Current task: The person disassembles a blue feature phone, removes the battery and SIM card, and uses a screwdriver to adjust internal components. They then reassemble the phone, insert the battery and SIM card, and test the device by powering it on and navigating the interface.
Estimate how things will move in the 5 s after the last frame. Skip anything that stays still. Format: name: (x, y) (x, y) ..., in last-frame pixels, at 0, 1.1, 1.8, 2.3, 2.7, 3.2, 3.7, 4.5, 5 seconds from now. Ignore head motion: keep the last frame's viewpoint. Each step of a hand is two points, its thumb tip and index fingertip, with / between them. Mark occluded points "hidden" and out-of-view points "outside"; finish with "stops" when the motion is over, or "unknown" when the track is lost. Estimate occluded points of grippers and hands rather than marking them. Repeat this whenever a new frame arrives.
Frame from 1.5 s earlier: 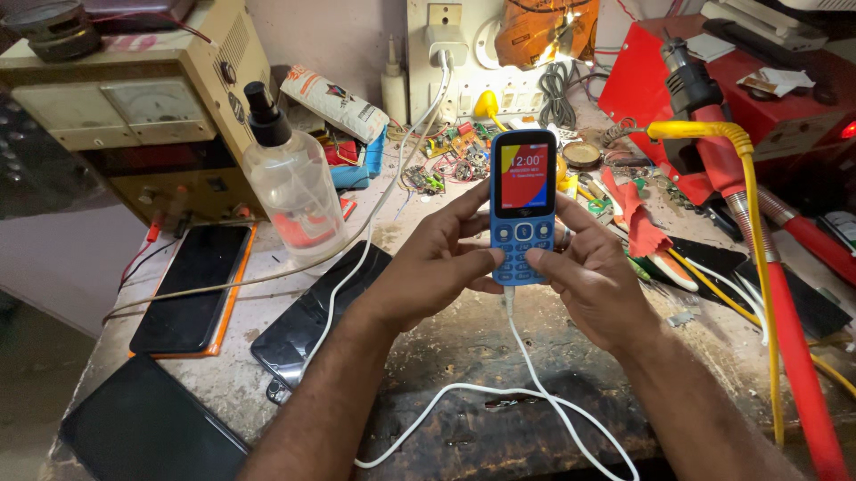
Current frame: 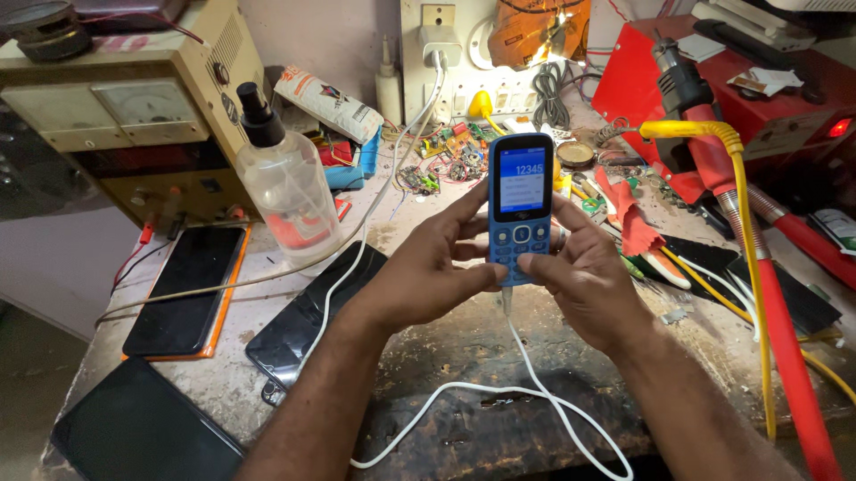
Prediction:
blue feature phone: (520, 211) (504, 214) (503, 217) (507, 221) (506, 223) (511, 223) (508, 224) (528, 206) (514, 219)
left hand: (502, 276)/(498, 171) (490, 290)/(485, 170) (489, 298)/(490, 186) (493, 259)/(501, 199) (489, 247)/(503, 203) (495, 251)/(507, 197) (488, 250)/(504, 202) (517, 269)/(509, 216) (489, 243)/(504, 216)
right hand: (521, 259)/(518, 198) (524, 271)/(509, 199) (524, 285)/(509, 203) (536, 245)/(512, 212) (532, 251)/(507, 211) (521, 259)/(508, 218) (533, 250)/(508, 215) (538, 228)/(528, 198) (521, 249)/(512, 209)

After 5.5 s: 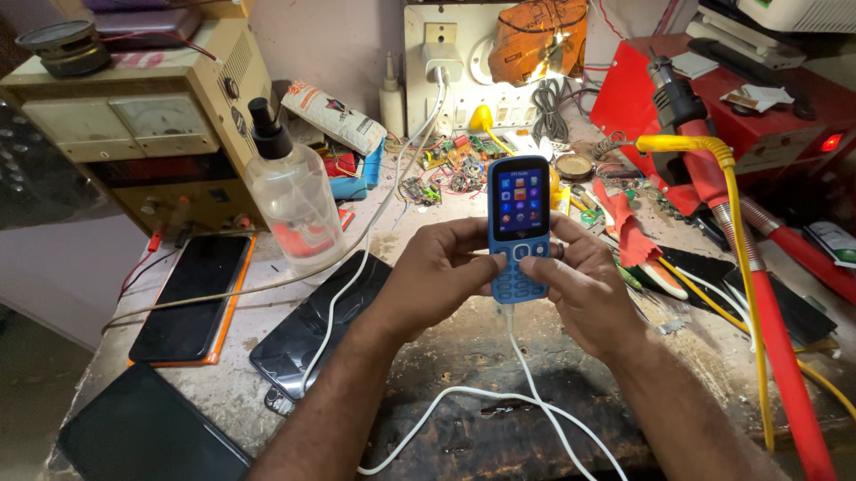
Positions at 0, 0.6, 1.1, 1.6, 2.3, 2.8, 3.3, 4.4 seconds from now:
right hand: (527, 261)/(517, 227) (530, 257)/(518, 223) (527, 256)/(515, 221) (526, 256)/(515, 225) (531, 259)/(510, 220) (544, 245)/(518, 219) (544, 249)/(521, 219) (538, 257)/(515, 220)

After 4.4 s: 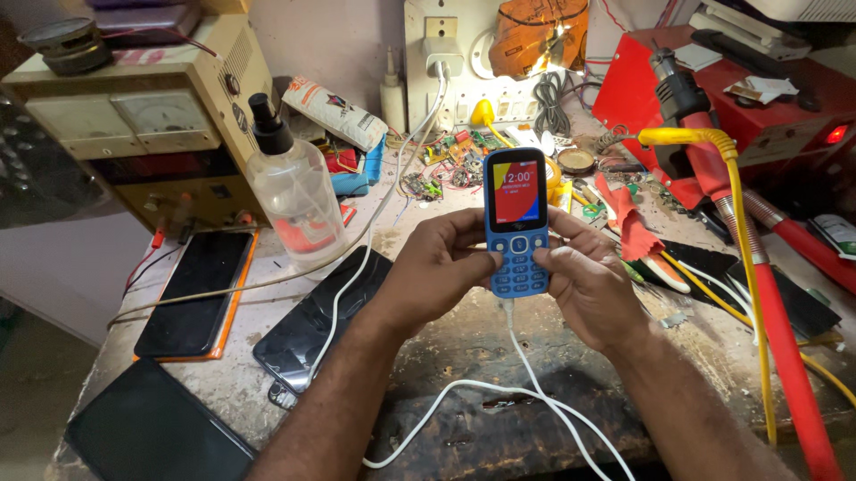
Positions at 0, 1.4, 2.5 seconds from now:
blue feature phone: (518, 223) (493, 244) (467, 286)
left hand: (498, 261)/(510, 222) (473, 221)/(482, 223) (442, 231)/(441, 231)
right hand: (540, 250)/(517, 213) (516, 261)/(490, 232) (490, 299)/(477, 279)

